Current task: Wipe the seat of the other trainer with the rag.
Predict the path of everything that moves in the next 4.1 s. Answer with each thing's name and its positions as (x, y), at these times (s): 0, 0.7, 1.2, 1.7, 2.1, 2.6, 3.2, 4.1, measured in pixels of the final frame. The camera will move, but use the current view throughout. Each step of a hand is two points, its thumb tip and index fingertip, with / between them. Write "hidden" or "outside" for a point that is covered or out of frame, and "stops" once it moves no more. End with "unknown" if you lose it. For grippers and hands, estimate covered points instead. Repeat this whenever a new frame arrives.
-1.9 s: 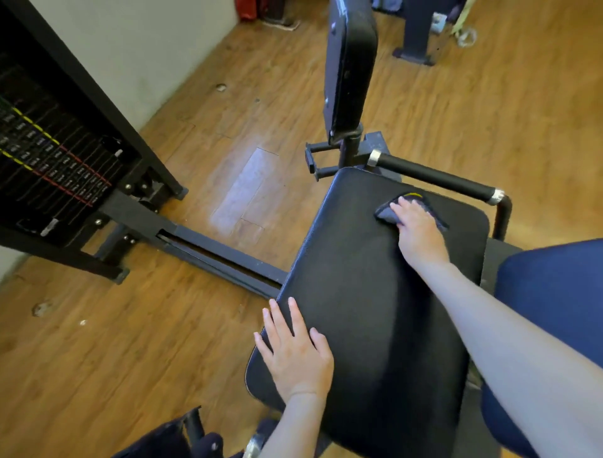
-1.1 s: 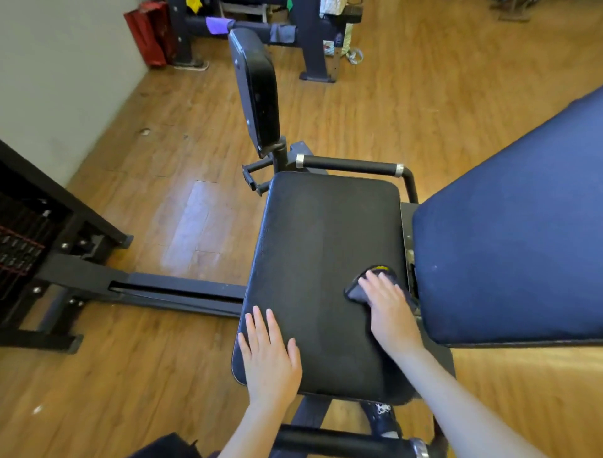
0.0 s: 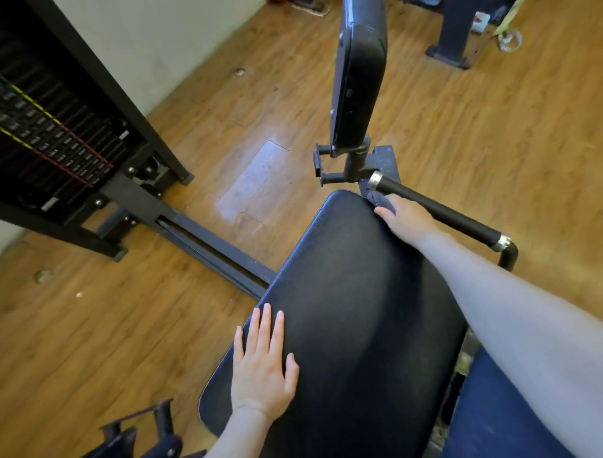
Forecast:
gray rag with yellow trim: (381, 200) (345, 193) (410, 216) (383, 210) (371, 199) (300, 227) (283, 255) (234, 346)
left hand: (291, 354)/(278, 320) (291, 349)/(278, 316) (292, 351)/(279, 317) (291, 350)/(278, 315) (291, 351)/(278, 316) (292, 352)/(279, 315) (289, 352)/(280, 319) outside/(172, 413)
right hand: (375, 205)/(380, 210) (343, 196)/(344, 194) (407, 219)/(409, 222) (382, 213)/(378, 203) (371, 200)/(368, 197) (299, 227)/(309, 226) (274, 251)/(289, 252) (196, 376)/(213, 366)

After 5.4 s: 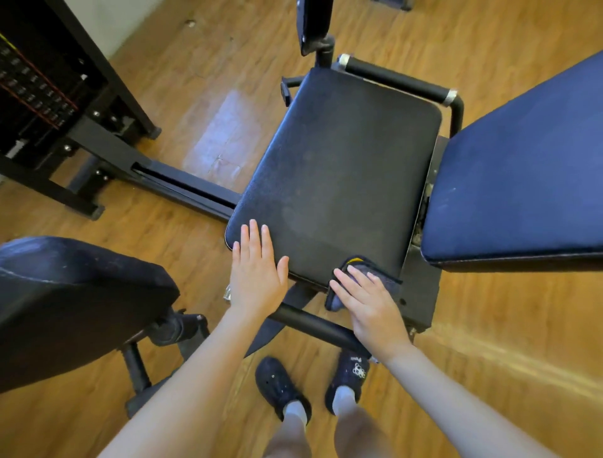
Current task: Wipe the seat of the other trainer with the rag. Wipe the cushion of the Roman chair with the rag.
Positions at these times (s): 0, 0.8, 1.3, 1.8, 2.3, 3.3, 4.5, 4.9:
gray rag with yellow trim: (364, 279) (387, 242) (459, 188) (449, 208) (453, 209) outside outside outside
left hand: (282, 250)/(260, 219) (336, 240)/(318, 207) (341, 222)/(328, 208) (340, 223)/(328, 210) (340, 229)/(328, 211) (418, 441)/(412, 402) outside unknown
right hand: (355, 301)/(332, 280) (388, 271)/(361, 261) (440, 212)/(443, 212) (423, 253)/(425, 243) (426, 216)/(427, 197) outside outside outside

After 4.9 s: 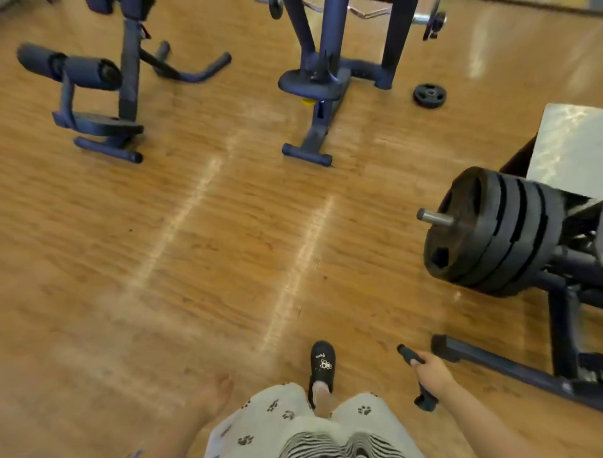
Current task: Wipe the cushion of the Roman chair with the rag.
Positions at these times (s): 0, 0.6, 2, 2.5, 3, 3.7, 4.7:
gray rag with yellow trim: (417, 373) (385, 215) (330, 78) (331, 74) (330, 86) (327, 88) (328, 73)
right hand: (413, 363)/(411, 358) (382, 210)/(381, 219) (332, 79)/(331, 74) (333, 75)/(331, 75) (329, 92)/(324, 85) (324, 95)/(320, 89) (330, 70)/(328, 66)

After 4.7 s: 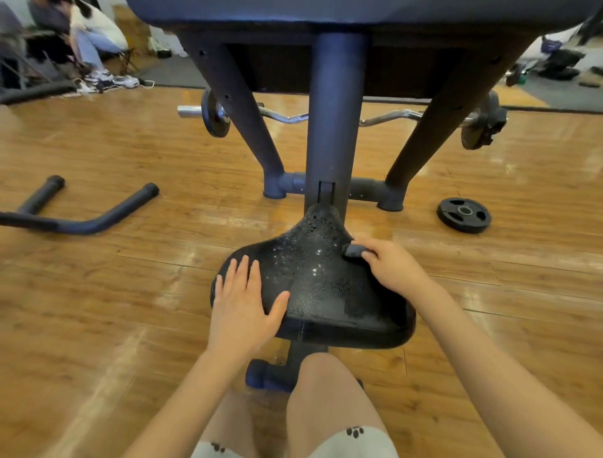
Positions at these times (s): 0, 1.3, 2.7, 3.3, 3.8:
gray rag with yellow trim: (357, 251) (361, 296) (358, 245) (332, 222) (330, 213)
left hand: (284, 291)/(253, 251) (282, 290)/(253, 257) (278, 291)/(254, 274) (277, 292)/(255, 276) (279, 291)/(257, 271)
right hand: (363, 247)/(351, 233) (360, 308)/(332, 298) (361, 246)/(347, 241) (335, 222)/(326, 209) (335, 213)/(319, 201)

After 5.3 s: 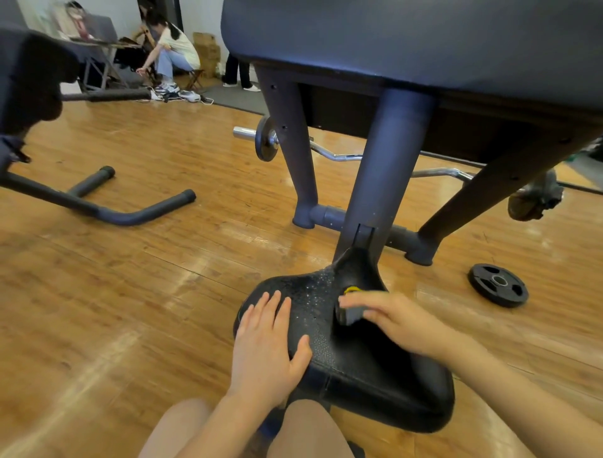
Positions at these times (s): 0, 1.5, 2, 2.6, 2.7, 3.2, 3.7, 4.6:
gray rag with yellow trim: (352, 309) (337, 319) (340, 334) (319, 299) (317, 275) (336, 271) (313, 266) (299, 280)
left hand: (302, 340)/(284, 318) (316, 348)/(286, 286) (326, 369)/(287, 286) (326, 377)/(287, 287) (326, 373)/(287, 287) (327, 367)/(286, 285) (321, 365)/(285, 284) (314, 368)/(246, 293)
right hand: (358, 309)/(331, 297) (333, 325)/(309, 303) (331, 343)/(305, 319) (320, 303)/(300, 284) (320, 276)/(312, 272) (339, 271)/(330, 268) (313, 260)/(321, 271) (302, 278)/(299, 283)

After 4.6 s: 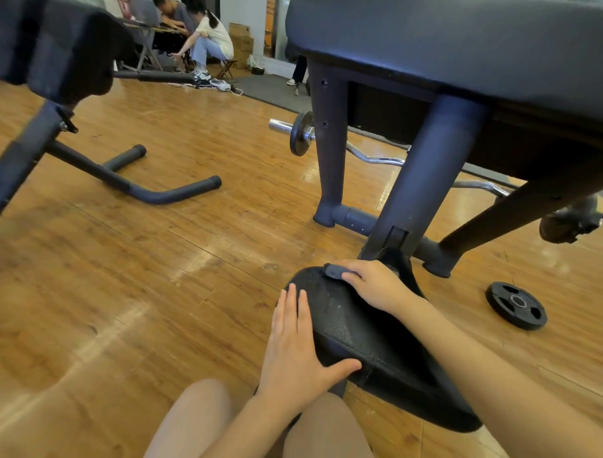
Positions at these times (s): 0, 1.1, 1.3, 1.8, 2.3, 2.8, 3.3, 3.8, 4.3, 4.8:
gray rag with yellow trim: (338, 272) (301, 281) (311, 307) (335, 319) (349, 322) (355, 288) (342, 269) (383, 242) (383, 294) (351, 300)
left hand: (360, 355)/(295, 277) (339, 351)/(268, 284) (339, 349)/(264, 286) (337, 349)/(275, 283) (339, 338)/(283, 276) (350, 340)/(302, 278) (349, 341)/(302, 278) (349, 341)/(304, 278) (349, 342)/(304, 277) (345, 348)/(292, 277)
right hand: (342, 271)/(337, 275) (302, 277)/(290, 266) (308, 308)/(287, 294) (327, 321)/(304, 305) (338, 329)/(316, 309) (354, 292)/(339, 271) (346, 269)/(346, 274) (384, 244)/(378, 242) (384, 297)/(371, 276) (347, 298)/(331, 277)

